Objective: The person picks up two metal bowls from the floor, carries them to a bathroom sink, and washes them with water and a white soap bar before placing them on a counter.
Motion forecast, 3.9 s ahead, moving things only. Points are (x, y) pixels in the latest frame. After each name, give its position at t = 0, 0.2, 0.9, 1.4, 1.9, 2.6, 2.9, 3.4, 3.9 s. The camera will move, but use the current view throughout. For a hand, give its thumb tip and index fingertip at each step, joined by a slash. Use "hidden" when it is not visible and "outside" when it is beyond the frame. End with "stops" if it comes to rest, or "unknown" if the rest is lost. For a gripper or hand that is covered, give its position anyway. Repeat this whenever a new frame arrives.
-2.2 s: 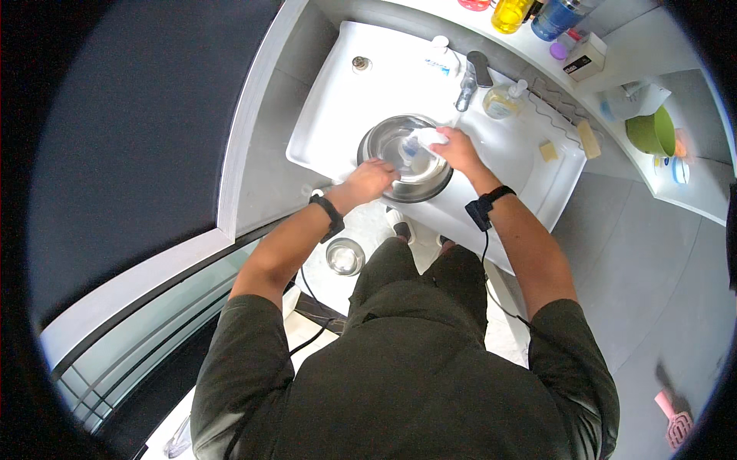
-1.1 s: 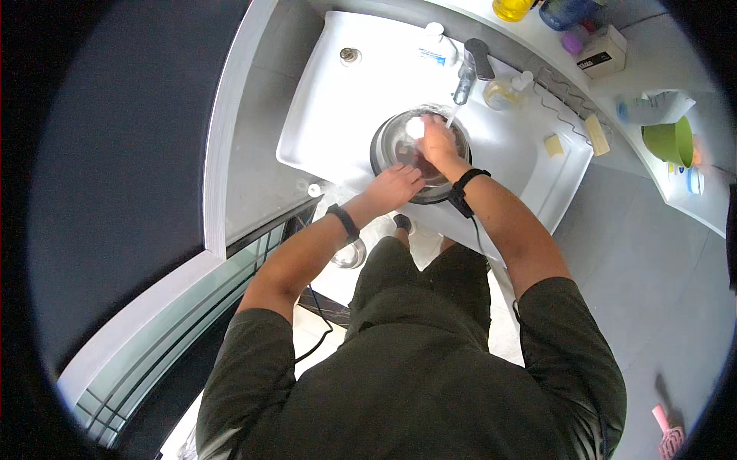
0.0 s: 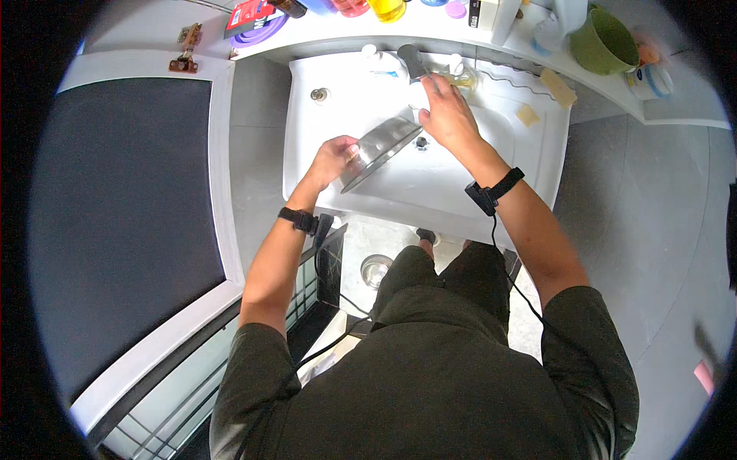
large steel bowl with black rim: (379, 152) (372, 148) (386, 143) (392, 135) (387, 151) (383, 158) (384, 162) (382, 146) (379, 151)
white soap bar: (419, 95) (417, 93) (424, 97) (422, 98) (427, 100) (427, 97) (448, 147) (436, 142) (424, 149)
left hand: (357, 148)/(360, 148) (347, 139)/(352, 141) (375, 133)/(374, 136) (377, 136)/(373, 133) (389, 166)/(386, 160) (392, 183)/(388, 176) (392, 193)/(389, 184) (404, 183)/(401, 175) (399, 186)/(392, 178)
right hand: (425, 109)/(423, 78) (425, 106)/(428, 66) (432, 110)/(427, 68) (428, 109)/(425, 72) (426, 112)/(436, 72) (423, 106)/(441, 76) (441, 141)/(453, 136) (435, 141)/(444, 136) (425, 157)/(432, 140)

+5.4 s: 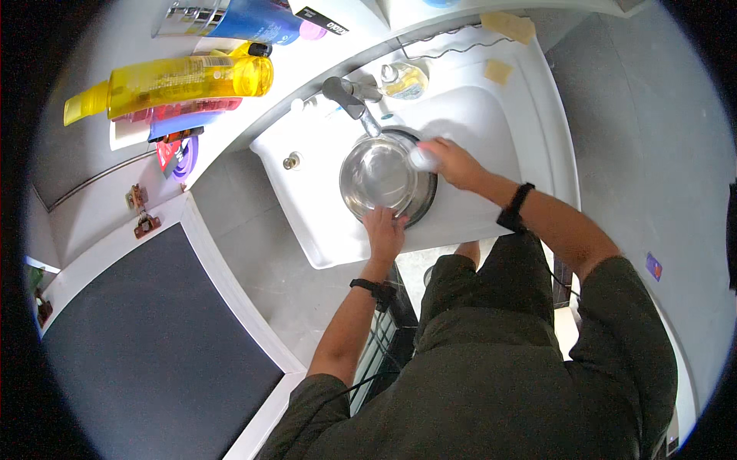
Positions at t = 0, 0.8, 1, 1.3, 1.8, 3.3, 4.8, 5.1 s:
white soap bar: (424, 159) (427, 162) (417, 152) (419, 169) (409, 133) (401, 126) (418, 164) (410, 132)
left hand: (406, 217)/(396, 214) (413, 209)/(404, 210) (412, 204)/(403, 207) (407, 202)/(399, 206) (366, 228)/(363, 211) (417, 193)/(410, 199) (390, 223)/(384, 216) (398, 217)/(393, 214)
right hand: (436, 164)/(417, 143) (436, 170)/(426, 149) (428, 159)/(418, 139) (428, 176)/(417, 154) (418, 143)/(404, 121) (411, 135)/(392, 116) (431, 167)/(414, 148) (424, 143)/(406, 122)

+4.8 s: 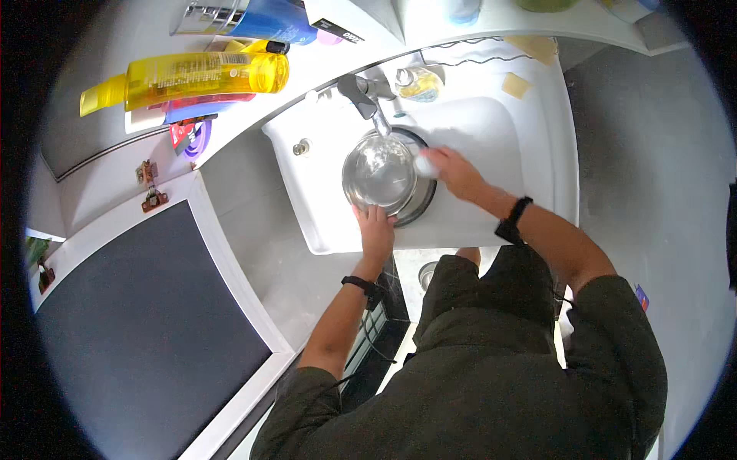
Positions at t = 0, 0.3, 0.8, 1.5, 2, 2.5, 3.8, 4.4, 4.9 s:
white soap bar: (425, 164) (421, 132) (416, 135) (422, 174) (423, 161) (415, 135) (431, 175) (383, 157) (380, 161)
left hand: (391, 218)/(386, 211) (399, 213)/(395, 210) (409, 203)/(400, 204) (374, 223)/(363, 207) (393, 217)/(385, 211) (399, 210)/(391, 209) (408, 207)/(398, 205) (384, 221)/(376, 209) (383, 216)/(381, 209)
right hand: (438, 169)/(423, 148) (433, 145)/(419, 122) (429, 145)/(412, 123) (438, 186)/(422, 162) (439, 172)/(424, 152) (429, 149)/(412, 125) (432, 187)/(433, 163) (390, 161)/(389, 153) (389, 172)/(380, 153)

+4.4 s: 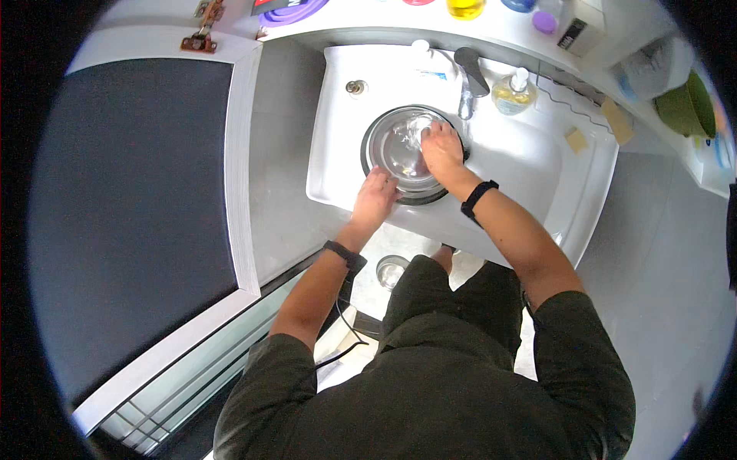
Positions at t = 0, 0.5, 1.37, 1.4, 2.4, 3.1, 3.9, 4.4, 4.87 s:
large steel bowl with black rim: (411, 154) (411, 154) (412, 153) (412, 154) (410, 153) (411, 156) (428, 170) (461, 174) (458, 176)
white soap bar: (425, 137) (418, 139) (395, 134) (394, 137) (417, 173) (439, 138) (533, 186) (562, 203) (567, 205)
left hand: (399, 196)/(397, 181) (399, 191)/(401, 183) (402, 196)/(403, 186) (402, 197)/(403, 186) (402, 199)/(396, 188) (404, 190)/(403, 182) (427, 193)/(425, 183) (426, 151)/(432, 156) (402, 160)/(413, 162)
right hand: (430, 144)/(431, 136) (422, 154)/(422, 132) (392, 142)/(405, 129) (391, 144)/(403, 130) (424, 174)/(422, 163) (445, 159)/(440, 147) (532, 202)/(542, 180) (558, 221)/(572, 198) (563, 218)/(578, 195)

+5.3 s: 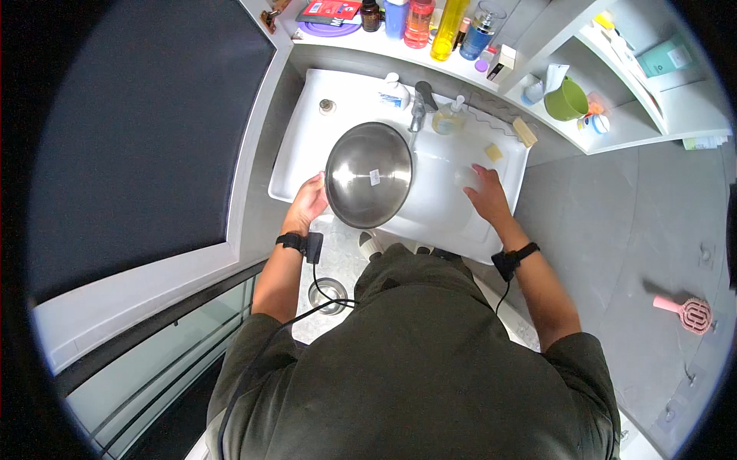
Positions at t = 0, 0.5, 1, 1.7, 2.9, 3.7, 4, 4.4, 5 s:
large steel bowl with black rim: (368, 175) (355, 163) (352, 168) (337, 171) (312, 279) (313, 285) (313, 272) (301, 238) (377, 187)
white soap bar: (472, 181) (430, 144) (429, 148) (453, 172) (489, 96) (489, 108) stops
left hand: (327, 175)/(335, 172) (315, 179)/(322, 170) (314, 187)/(322, 179) (295, 195)/(302, 185) (272, 303)/(278, 294) (302, 292)/(307, 291) (300, 280)/(306, 282) (315, 255)/(293, 240) (382, 229)/(383, 222)
right hand: (468, 190)/(475, 164) (438, 149)/(432, 111) (436, 150)/(431, 111) (445, 187)/(442, 164) (492, 102)/(500, 84) (418, 229)/(405, 214) (412, 218)/(408, 207) (457, 186)/(455, 177) (425, 108)/(424, 115)

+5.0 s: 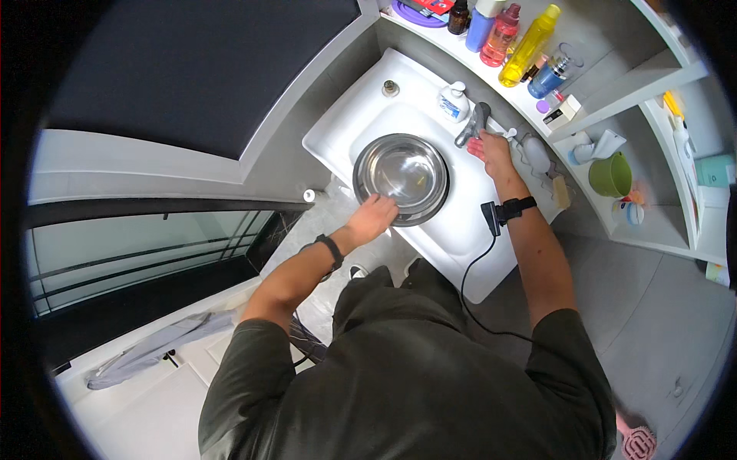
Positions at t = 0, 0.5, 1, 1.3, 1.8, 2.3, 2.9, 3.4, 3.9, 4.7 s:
large steel bowl with black rim: (401, 179) (420, 170) (417, 169) (420, 167) (426, 168) (428, 168) (424, 167) (434, 174) stops
left hand: (388, 221)/(391, 214) (410, 204)/(415, 199) (403, 203)/(411, 195) (408, 202)/(417, 193) (414, 201)/(419, 195) (417, 201)/(417, 199) (411, 204)/(416, 200) (410, 200)/(413, 190) (467, 121)/(495, 117) (456, 135)/(487, 121)
right hand: (478, 129)/(474, 135) (473, 124)/(484, 118) (494, 128)/(495, 123) (490, 128)/(501, 124) (482, 146)/(493, 123) (469, 181)/(477, 194) (446, 195)/(446, 204) (445, 199)/(443, 206) (445, 202)/(444, 210) (449, 201)/(448, 210)

